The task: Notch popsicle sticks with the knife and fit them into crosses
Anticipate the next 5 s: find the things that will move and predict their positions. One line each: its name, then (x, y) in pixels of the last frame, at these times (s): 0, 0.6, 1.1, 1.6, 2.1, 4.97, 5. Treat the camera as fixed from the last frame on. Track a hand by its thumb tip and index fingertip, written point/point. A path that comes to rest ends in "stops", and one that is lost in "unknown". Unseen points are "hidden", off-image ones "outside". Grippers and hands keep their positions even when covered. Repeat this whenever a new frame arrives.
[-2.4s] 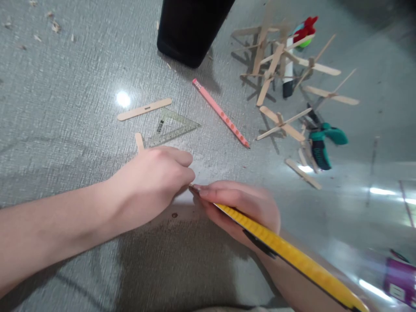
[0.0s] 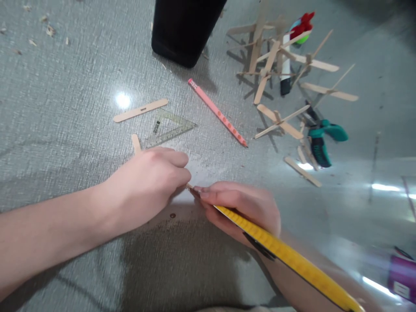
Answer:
yellow utility knife: (278, 249) (274, 244) (277, 245) (320, 234) (327, 262) (277, 246) (277, 246)
left hand: (177, 177)/(167, 198) (182, 183)/(165, 199) (183, 178)/(166, 197) (182, 184)/(177, 184) (182, 192)/(173, 191) (191, 202)/(220, 177) (191, 202)/(220, 178)
right hand: (207, 209)/(202, 206) (202, 204)/(198, 202) (205, 205)/(201, 204) (232, 193)/(232, 185) (240, 199)/(232, 196) (214, 204)/(206, 204) (214, 204)/(207, 205)

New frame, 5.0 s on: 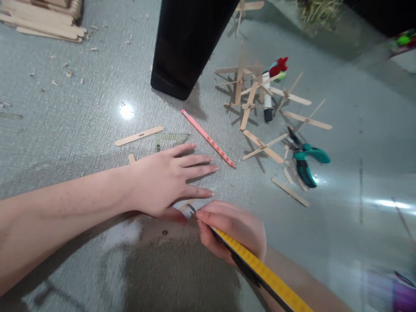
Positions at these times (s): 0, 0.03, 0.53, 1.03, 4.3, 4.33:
yellow utility knife: (255, 267) (255, 267) (255, 265) (254, 268) (248, 261) (248, 261)

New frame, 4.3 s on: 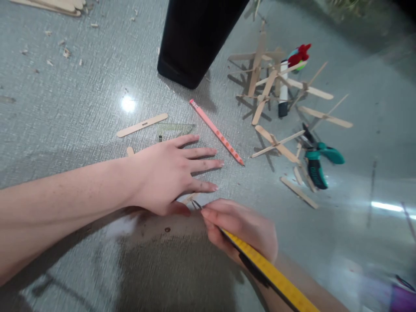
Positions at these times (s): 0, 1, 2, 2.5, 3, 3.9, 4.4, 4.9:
yellow utility knife: (259, 266) (253, 262) (256, 268) (255, 266) (254, 265) (252, 262) (255, 268) (320, 263)

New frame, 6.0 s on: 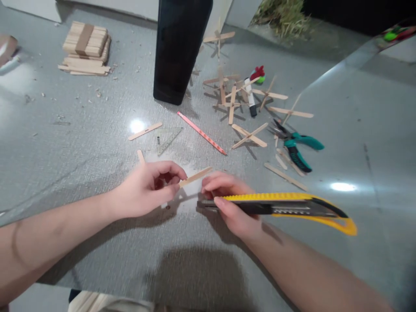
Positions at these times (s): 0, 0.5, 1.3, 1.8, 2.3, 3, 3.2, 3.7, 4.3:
yellow utility knife: (280, 206) (257, 194) (249, 271) (230, 277) (239, 274) (253, 268) (258, 266) (269, 268) (223, 260)
wooden popsicle stick: (190, 179) (195, 197) (193, 218) (188, 226) (188, 226) (195, 225) (196, 212) (194, 210) (184, 212)
left hand: (178, 190)/(183, 186) (185, 208)/(187, 205) (183, 212)/(187, 218) (181, 224)/(182, 228) (179, 225)/(181, 226) (186, 216)/(187, 218) (188, 209)/(185, 212) (186, 208)/(183, 214) (184, 218)/(185, 212)
right hand: (215, 199)/(207, 194) (206, 198)/(198, 193) (203, 227)/(195, 232) (193, 238)/(198, 246) unknown

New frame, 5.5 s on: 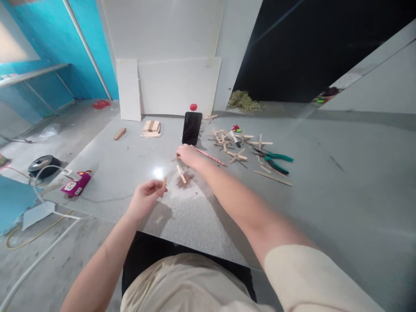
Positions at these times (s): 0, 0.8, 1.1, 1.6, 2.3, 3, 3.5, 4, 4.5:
wooden popsicle stick: (164, 184) (221, 177) (220, 179) (219, 181) (223, 184) (224, 185) (221, 187) (219, 187) (223, 194)
slotted wooden popsicle stick: hidden (233, 186) (230, 187) (228, 187) (228, 193) (230, 191) (228, 192) stops
left hand: (164, 187)/(165, 186) (223, 182)/(222, 173) (223, 183)/(221, 176) (222, 186)/(219, 181) (223, 190)/(222, 187) (220, 188)/(222, 184) (220, 183)/(215, 183) (167, 160)/(166, 156) (224, 197)/(228, 193)

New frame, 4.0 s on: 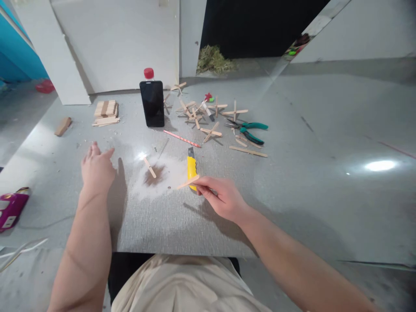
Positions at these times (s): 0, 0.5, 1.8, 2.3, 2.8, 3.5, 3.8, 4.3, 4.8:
wooden popsicle stick: (188, 183) (192, 196) (194, 197) (183, 180) (184, 180) (185, 179) (187, 179) (188, 182) (189, 185)
left hand: (125, 159)/(123, 154) (191, 201)/(196, 195) (188, 201)/(191, 193) (185, 188)/(187, 185) (188, 189)/(187, 181) (188, 190)/(188, 181) (188, 191)/(190, 183) (190, 192)/(188, 185) (192, 195)/(190, 189)
right hand: (200, 188)/(189, 185) (201, 195)/(190, 195) (202, 197)/(189, 196) (203, 196)/(193, 190) (205, 194)/(192, 187) (202, 195)/(189, 186) (203, 195)/(190, 187) (204, 196)/(192, 189) (206, 198)/(193, 193)

